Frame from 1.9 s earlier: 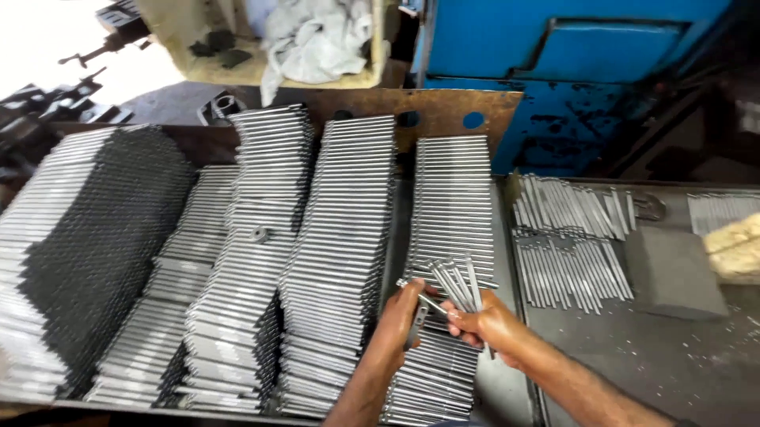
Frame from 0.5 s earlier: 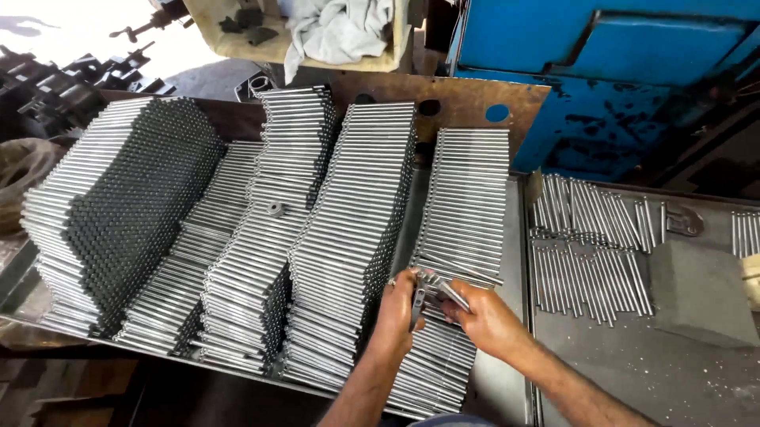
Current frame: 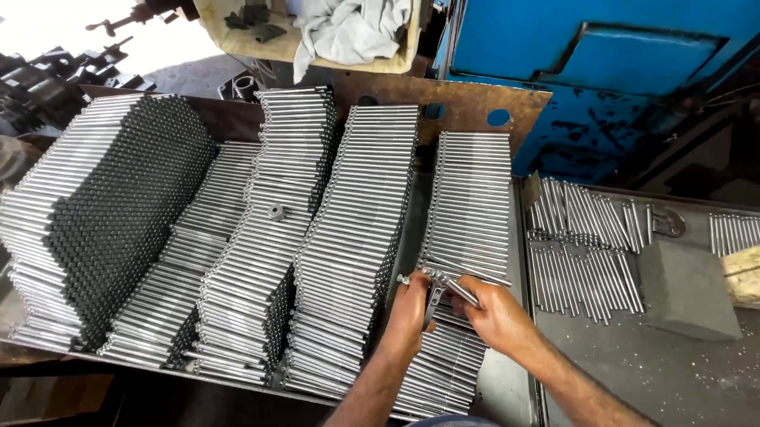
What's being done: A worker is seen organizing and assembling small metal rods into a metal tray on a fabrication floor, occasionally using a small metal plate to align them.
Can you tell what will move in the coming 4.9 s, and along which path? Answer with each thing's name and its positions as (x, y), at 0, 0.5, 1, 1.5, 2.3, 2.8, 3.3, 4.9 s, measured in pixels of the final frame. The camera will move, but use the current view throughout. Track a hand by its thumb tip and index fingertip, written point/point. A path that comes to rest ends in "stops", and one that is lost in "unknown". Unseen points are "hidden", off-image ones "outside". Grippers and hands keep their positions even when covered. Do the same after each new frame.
small metal gauge plate: (432, 304) (424, 320) (440, 303) (430, 304) (436, 297) (412, 289) (431, 165) hidden
bunch of steel rods: (455, 288) (586, 270) (457, 283) (451, 267) (446, 282) hidden hidden hidden
left hand: (427, 270)/(432, 280) (422, 279)/(443, 296) (431, 270)/(442, 289) (425, 261)/(426, 270) (429, 267)/(448, 276) (400, 248)/(430, 265) (456, 154)/(437, 164) unknown
right hand: (462, 300)/(451, 298) (570, 274)/(569, 272) (469, 300)/(450, 287) (469, 280)/(453, 266) (456, 293)/(445, 291) (473, 266)/(461, 248) (523, 177)/(521, 163) outside

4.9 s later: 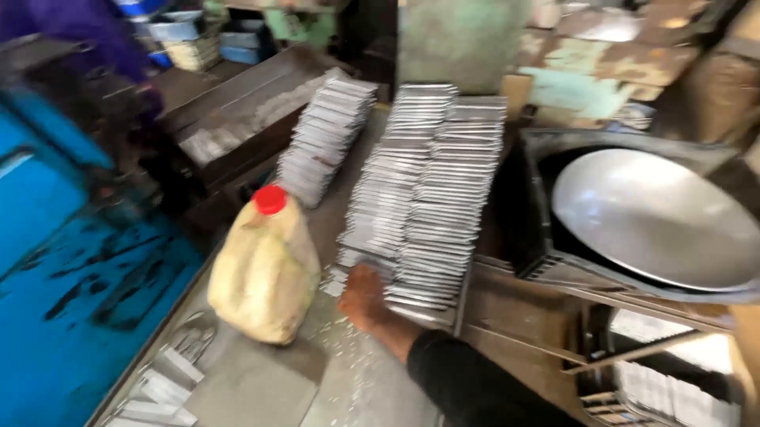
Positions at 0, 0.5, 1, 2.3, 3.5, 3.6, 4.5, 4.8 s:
bunch of steel rods: (344, 285) (350, 293) (353, 323) outside outside outside outside outside
right hand: (343, 298)/(353, 274) (341, 299)/(346, 288) (342, 308)/(338, 297) outside outside outside outside outside

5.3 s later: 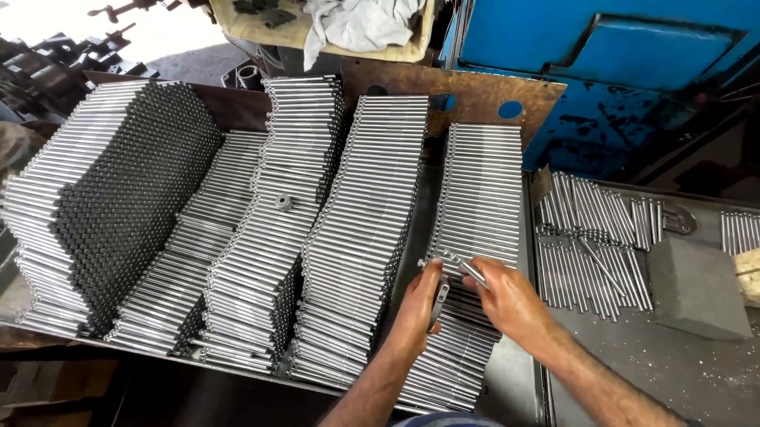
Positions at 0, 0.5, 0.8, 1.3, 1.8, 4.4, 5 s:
small metal gauge plate: (438, 304) (427, 301) (442, 298) (437, 296) (420, 287) hidden hidden
bunch of steel rods: (462, 268) (460, 251) (460, 283) (454, 278) hidden hidden hidden
bunch of steel rods: hidden hidden hidden hidden hidden outside (674, 348)
left hand: (437, 258)/(448, 274) (424, 260)/(431, 271) (441, 264)/(456, 273) (438, 255)/(452, 273) (413, 249)/(441, 263) unknown
right hand: (473, 284)/(462, 274) (484, 261)/(475, 251) (471, 295)/(459, 298) (466, 290)/(454, 286) (494, 281)/(467, 250) outside (672, 350)/(662, 337)

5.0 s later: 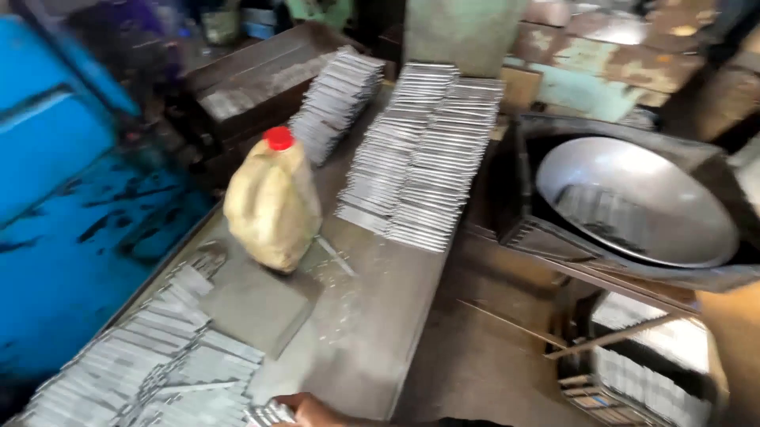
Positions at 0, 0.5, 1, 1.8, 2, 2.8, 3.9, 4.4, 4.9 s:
bunch of steel rods: (271, 414) outside outside outside outside outside outside outside outside
right hand: (266, 426)/(259, 416) outside outside outside outside outside outside outside outside

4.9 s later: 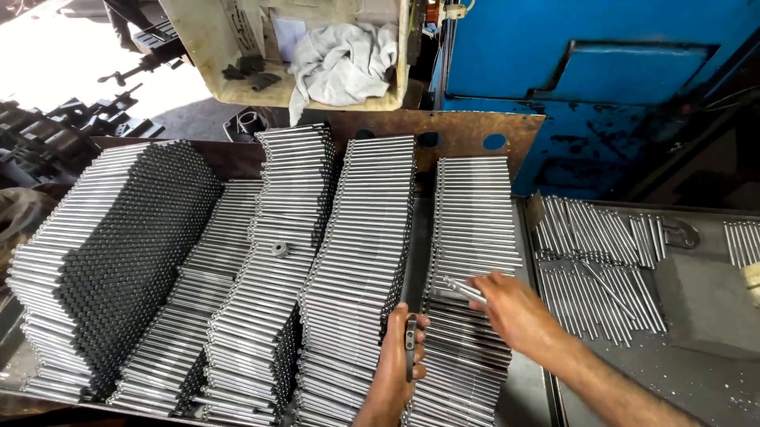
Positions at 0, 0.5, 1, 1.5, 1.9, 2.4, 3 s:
small metal gauge plate: (411, 346) (432, 347) (435, 344) (436, 355) (450, 360) (447, 348) (438, 262)
bunch of steel rods: (465, 291) (458, 325) (455, 330) (593, 308) (490, 298) (458, 334) (474, 277)
left hand: (401, 307)/(428, 324) (427, 312)/(445, 318) (432, 313)/(452, 312) (434, 313)/(453, 325) (442, 315)/(469, 332) (437, 302)/(463, 318) (448, 239)/(433, 238)
right hand: (489, 305)/(468, 284) (449, 336)/(440, 344) (448, 337)/(445, 333) (577, 310)/(581, 297) (504, 307)/(495, 300) (461, 336)/(464, 356) (485, 285)/(492, 265)

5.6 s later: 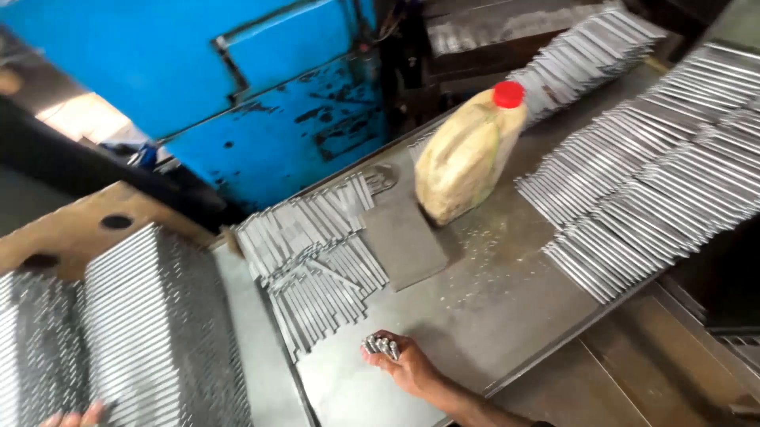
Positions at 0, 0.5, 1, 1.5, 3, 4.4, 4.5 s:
bunch of steel rods: (381, 348) (279, 371) outside outside (154, 418) outside outside
right hand: (368, 356)/(368, 349) (278, 391)/(281, 386) outside outside (190, 412)/(176, 411) outside outside

